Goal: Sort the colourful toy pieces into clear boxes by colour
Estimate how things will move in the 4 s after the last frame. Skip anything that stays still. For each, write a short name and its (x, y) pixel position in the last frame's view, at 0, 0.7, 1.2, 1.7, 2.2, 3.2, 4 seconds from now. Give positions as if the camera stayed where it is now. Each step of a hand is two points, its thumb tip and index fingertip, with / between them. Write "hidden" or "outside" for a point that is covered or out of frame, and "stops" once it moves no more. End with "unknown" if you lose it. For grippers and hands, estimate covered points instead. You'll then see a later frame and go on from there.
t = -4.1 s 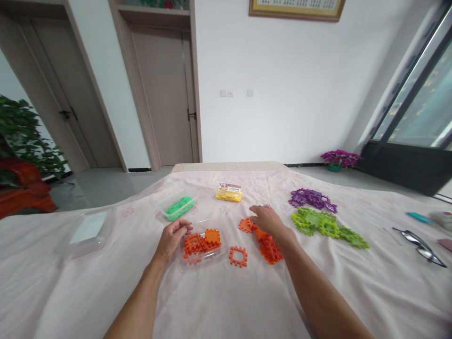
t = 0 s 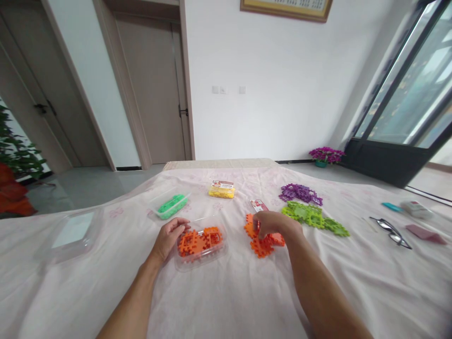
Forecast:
clear plastic box for orange pieces: (201, 244) (201, 244) (201, 244) (201, 244) (201, 244) (208, 240) (205, 234)
bunch of orange toy pieces: (264, 245) (263, 254) (266, 262) (269, 270) (269, 267) (266, 239) (270, 235)
left hand: (185, 226)/(187, 224) (186, 227)/(188, 224) (186, 227)/(188, 224) (186, 227)/(188, 223) (186, 227)/(188, 224) (214, 243)/(220, 232) (213, 246)/(213, 219)

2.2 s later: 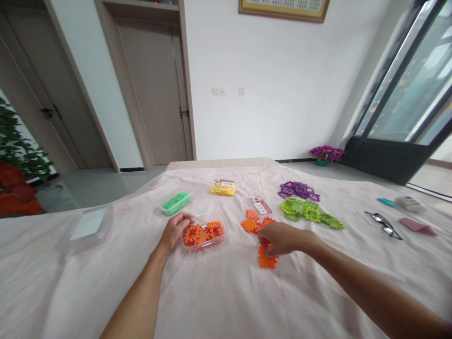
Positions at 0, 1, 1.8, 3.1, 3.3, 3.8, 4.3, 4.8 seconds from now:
clear plastic box for orange pieces: (204, 235) (211, 232) (208, 227) (210, 224) stops
bunch of orange toy pieces: (267, 254) (265, 228) (273, 225) (212, 211) hidden hidden hidden hidden
left hand: (190, 221)/(192, 218) (216, 234)/(221, 225) (215, 237)/(215, 214) (207, 231)/(196, 208) (208, 231)/(200, 208) (206, 229)/(202, 228) (204, 228)/(202, 214) (205, 229)/(204, 218)
right hand: (268, 253)/(264, 247) (265, 211)/(260, 209) (277, 232)/(273, 221) (218, 212)/(218, 208) (235, 204)/(234, 202) (254, 219)/(257, 218) (249, 226)/(252, 220) (246, 225)/(246, 216)

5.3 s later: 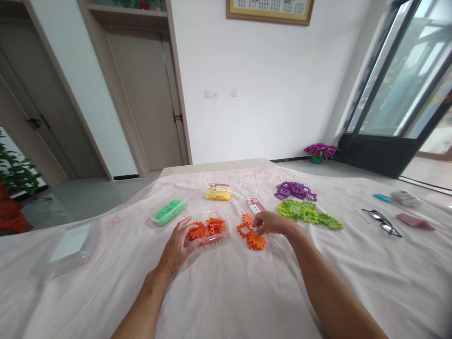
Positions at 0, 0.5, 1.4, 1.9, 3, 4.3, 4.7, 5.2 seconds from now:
solid orange square piece: (256, 241) (247, 229) (220, 261) stops
orange toothed ring piece: (245, 230) (245, 230) (245, 230) (245, 230) (245, 230) (245, 230) (243, 230) (250, 239)
left hand: (199, 239)/(197, 227) (199, 239)/(198, 228) (205, 244)/(207, 226) (212, 242)/(214, 237) (208, 235)/(209, 230) (197, 233)/(200, 222) (188, 227)/(190, 218) (191, 229)/(194, 221)
right hand: (257, 237)/(255, 230) (252, 232)/(252, 225) (220, 236)/(217, 232) (223, 219)/(219, 218) (217, 224)/(215, 229) (245, 214)/(240, 209) (246, 235)/(241, 224) (245, 237)/(244, 229)

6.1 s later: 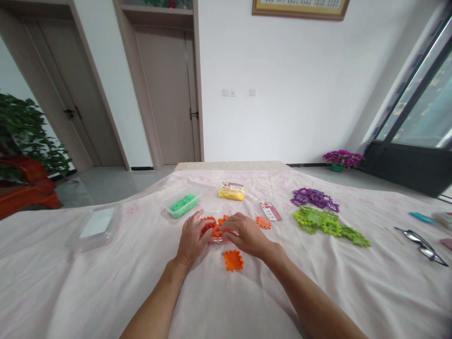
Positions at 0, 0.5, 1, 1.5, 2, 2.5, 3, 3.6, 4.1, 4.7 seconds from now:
left hand: (212, 230)/(213, 223) (212, 230)/(214, 223) (207, 227)/(212, 222) (207, 227)/(207, 231) (205, 226)/(205, 231) (211, 231)/(212, 232) (211, 231)/(214, 232) (211, 231)/(214, 231) (222, 237)/(225, 229) (218, 235)/(221, 226)
right hand: (224, 234)/(220, 235) (219, 232)/(221, 240) (218, 232)/(220, 239) (230, 222)/(229, 217) (232, 217)/(232, 217) (233, 225)/(232, 225) (232, 233)/(232, 234) (232, 229)/(229, 232) (233, 224)/(226, 220) (232, 229)/(226, 226)

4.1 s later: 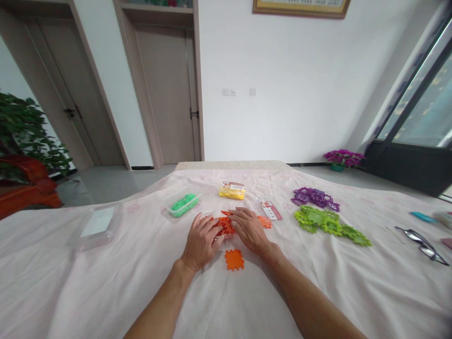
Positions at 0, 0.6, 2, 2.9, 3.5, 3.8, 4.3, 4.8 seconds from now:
left hand: (223, 236)/(226, 228) (219, 234)/(222, 226) (221, 226)/(221, 219) (220, 225)/(220, 220) (218, 226)/(220, 221) (218, 227)/(220, 221) (218, 227)/(220, 221) (215, 228)/(217, 215)
right hand: (234, 223)/(227, 219) (233, 228)/(227, 226) (230, 230)/(224, 227) (234, 215)/(229, 213) (223, 212)/(224, 211) (225, 212)/(225, 213) (224, 212)/(223, 213) (230, 208)/(222, 207)

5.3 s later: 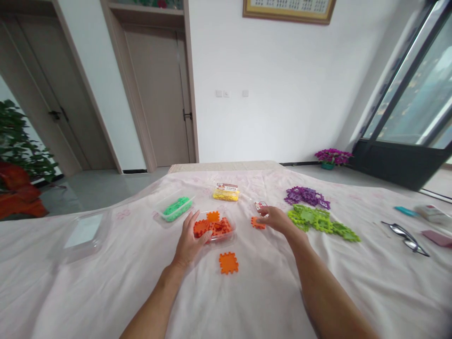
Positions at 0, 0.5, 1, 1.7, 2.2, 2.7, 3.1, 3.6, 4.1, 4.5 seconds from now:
solid orange square piece: (229, 263) (229, 263) (229, 263) (229, 263) (228, 262) (226, 263) (217, 219) hidden hidden hidden
small orange gear piece: (258, 223) (255, 222) (236, 212) hidden hidden hidden hidden hidden hidden hidden
left hand: (207, 230)/(200, 212) (211, 237)/(201, 214) (212, 237)/(205, 225) (215, 239)/(213, 224) (218, 237)/(217, 220) (211, 235)/(203, 213) (212, 235)/(198, 209) (213, 235)/(214, 226) (214, 235)/(218, 223) (210, 236)/(213, 219)
right hand: (259, 221)/(258, 214) (252, 228)/(252, 219) (234, 217)/(235, 207) (217, 227)/(214, 226) (227, 254)/(228, 251) (229, 262)/(224, 256) (223, 221)/(215, 217) (218, 225)/(213, 226) (256, 211)/(262, 202) (260, 218)/(267, 214)

